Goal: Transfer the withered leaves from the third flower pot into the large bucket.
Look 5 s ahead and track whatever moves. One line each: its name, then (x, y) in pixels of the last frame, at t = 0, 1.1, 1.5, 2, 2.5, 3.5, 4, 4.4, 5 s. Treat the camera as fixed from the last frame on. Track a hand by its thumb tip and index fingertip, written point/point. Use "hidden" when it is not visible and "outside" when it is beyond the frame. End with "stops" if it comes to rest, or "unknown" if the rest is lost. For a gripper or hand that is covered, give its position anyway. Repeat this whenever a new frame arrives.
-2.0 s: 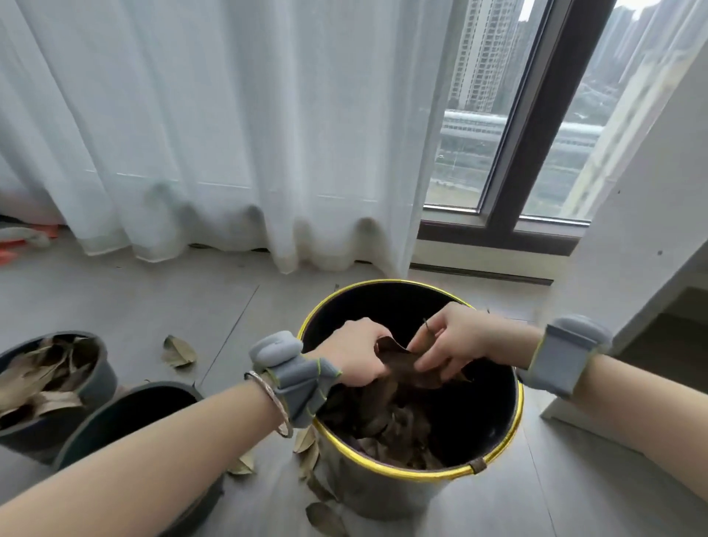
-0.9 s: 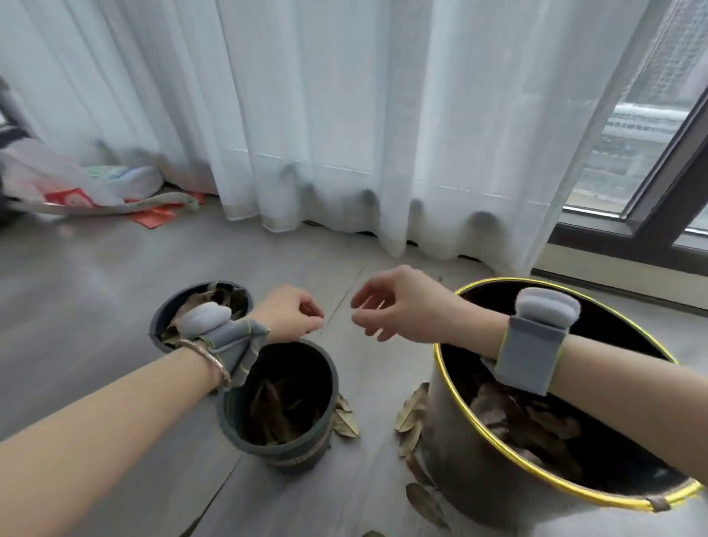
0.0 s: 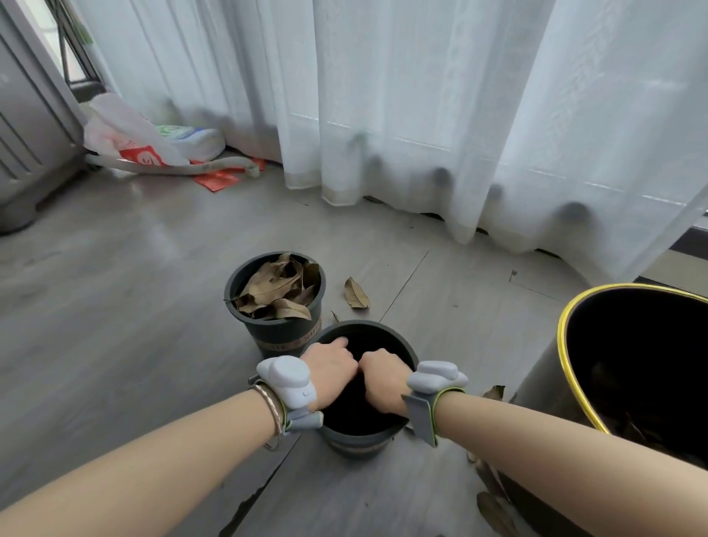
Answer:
bunch of withered leaves: hidden (390, 327) (584, 275) outside (666, 496) hidden hidden hidden hidden
bunch of withered leaves: hidden (362, 399) (362, 399) hidden hidden hidden hidden hidden (365, 357)
left hand: (344, 361)/(345, 361) (368, 309)/(364, 316) (523, 256)/(539, 258) (676, 405)/(675, 409) (648, 463)/(643, 453) (358, 395)/(356, 360) (338, 373)/(337, 378) (345, 377)/(352, 373) (348, 340)/(362, 328)
right hand: (374, 374)/(367, 375) (411, 312)/(392, 312) (572, 260)/(573, 262) outside/(681, 406) outside/(651, 449) (379, 389)/(386, 379) (375, 395)/(371, 389) (372, 383)/(369, 375) (377, 353)/(375, 345)

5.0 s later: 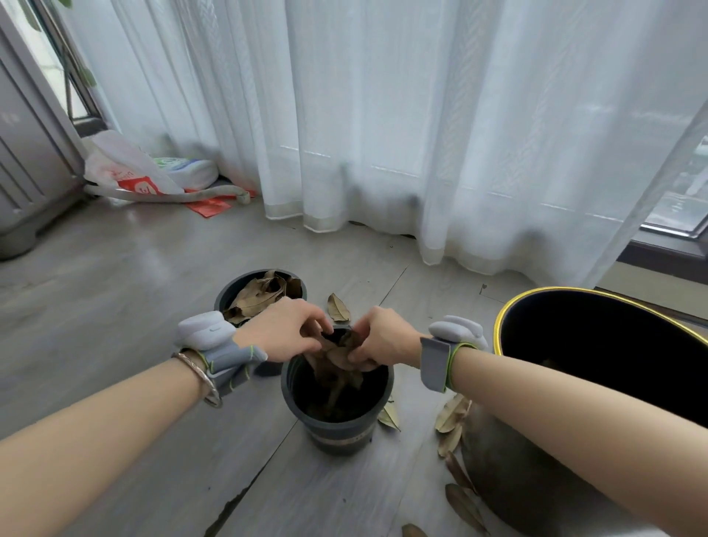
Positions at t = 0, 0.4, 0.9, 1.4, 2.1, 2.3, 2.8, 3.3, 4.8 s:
bunch of withered leaves: (337, 357) (379, 305) (568, 317) (553, 371) hidden hidden hidden hidden hidden
bunch of withered leaves: hidden hidden hidden hidden (353, 400) (353, 400) hidden hidden (562, 318)
left hand: (322, 342)/(335, 331) (364, 279)/(372, 275) (539, 283)/(545, 281) (528, 336)/(530, 336) (537, 324)/(557, 321) (451, 296)/(457, 294) (329, 389)/(328, 371) (323, 377)/(321, 378) (542, 309)/(531, 307)
right hand: (348, 353)/(348, 347) (396, 299)/(386, 290) (586, 310)/(572, 304) (554, 367)/(541, 362) (574, 360)/(551, 345) (520, 299)/(515, 303) (352, 380)/(354, 367) (344, 389)/(346, 388) (557, 325)/(554, 313)

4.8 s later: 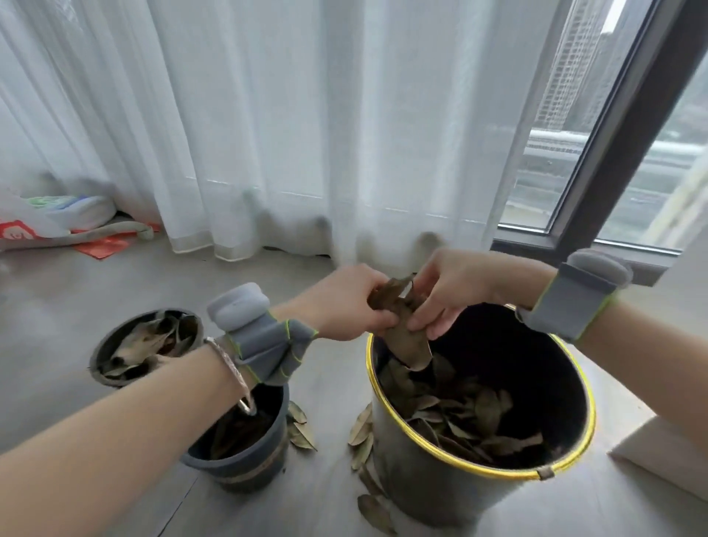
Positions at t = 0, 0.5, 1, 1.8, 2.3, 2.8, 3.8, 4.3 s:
bunch of withered leaves: (400, 321) (471, 422) (462, 425) hidden hidden hidden hidden hidden
bunch of withered leaves: hidden hidden hidden hidden hidden hidden (307, 314) (444, 384)
long tattered brown leaf: hidden hidden hidden hidden hidden hidden (289, 362) (319, 489)
left hand: (392, 315)/(385, 314) (453, 417)/(447, 409) (442, 399)/(446, 378) (223, 424)/(221, 417) unknown
right hand: (407, 327)/(402, 317) (479, 421)/(472, 413) (484, 400)/(459, 374) (242, 414)/(250, 402) (250, 428)/(254, 424) (254, 402)/(252, 405) (308, 290)/(305, 290) (450, 358)/(444, 354)

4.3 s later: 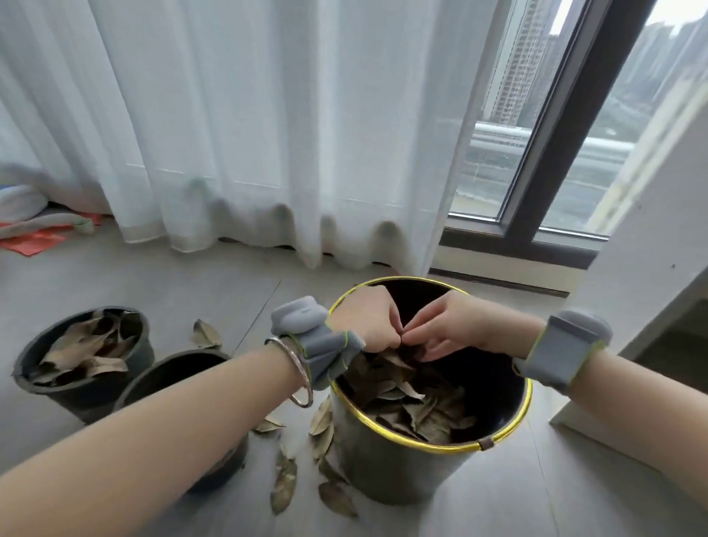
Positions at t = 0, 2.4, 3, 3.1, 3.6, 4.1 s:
bunch of withered leaves: hidden hidden (194, 373) (198, 353) (368, 320) (413, 394)
left hand: (395, 335)/(406, 332) (173, 408)/(179, 403) (167, 351)/(169, 355) (176, 329)/(185, 331) (343, 293)/(355, 292) (393, 374)/(393, 377)
right hand: (403, 342)/(399, 339) (201, 399)/(204, 396) (196, 347)/(192, 347) (205, 325)/(202, 324) (369, 290)/(354, 290) (419, 391)/(410, 387)

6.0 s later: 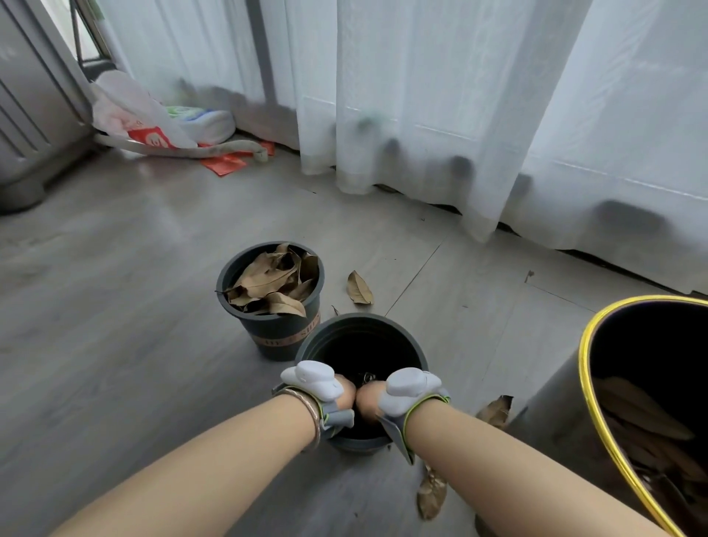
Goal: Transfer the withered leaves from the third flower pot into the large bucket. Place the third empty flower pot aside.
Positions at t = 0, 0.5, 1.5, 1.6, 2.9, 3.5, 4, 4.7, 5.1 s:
dark green plastic flower pot: (361, 380) (361, 380) (361, 380) (361, 380) (362, 385) (379, 376) (433, 329) (442, 313) (433, 317)
bunch of withered leaves: hidden hidden (703, 439) (681, 462) hidden hidden hidden hidden hidden

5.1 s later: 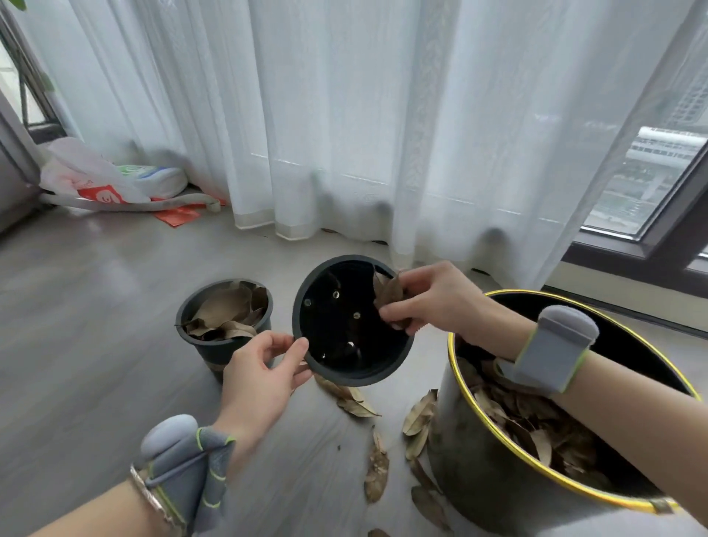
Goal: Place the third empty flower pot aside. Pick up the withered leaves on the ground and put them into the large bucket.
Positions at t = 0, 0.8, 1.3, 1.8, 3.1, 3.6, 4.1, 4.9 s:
dark green plastic flower pot: (353, 320) (392, 434) outside outside hidden hidden hidden hidden
long tattered brown leaf: (376, 471) (376, 471) (376, 471) (376, 471) (376, 471) (376, 471) (382, 461) (387, 497)
small bunch of withered leaves: (389, 297) (521, 384) hidden hidden hidden hidden hidden hidden
handful of dry brown leaves: hidden outside outside outside outside (407, 520) (409, 502) (408, 522)
left hand: (304, 338)/(302, 341) (309, 417)/(310, 429) outside outside outside/(376, 514) outside/(400, 484) outside/(404, 454) (392, 536)/(396, 508)
right hand: (384, 317)/(380, 307) (537, 385)/(527, 377) outside outside outside/(409, 490) outside/(389, 456) outside/(389, 489) (403, 535)/(389, 515)

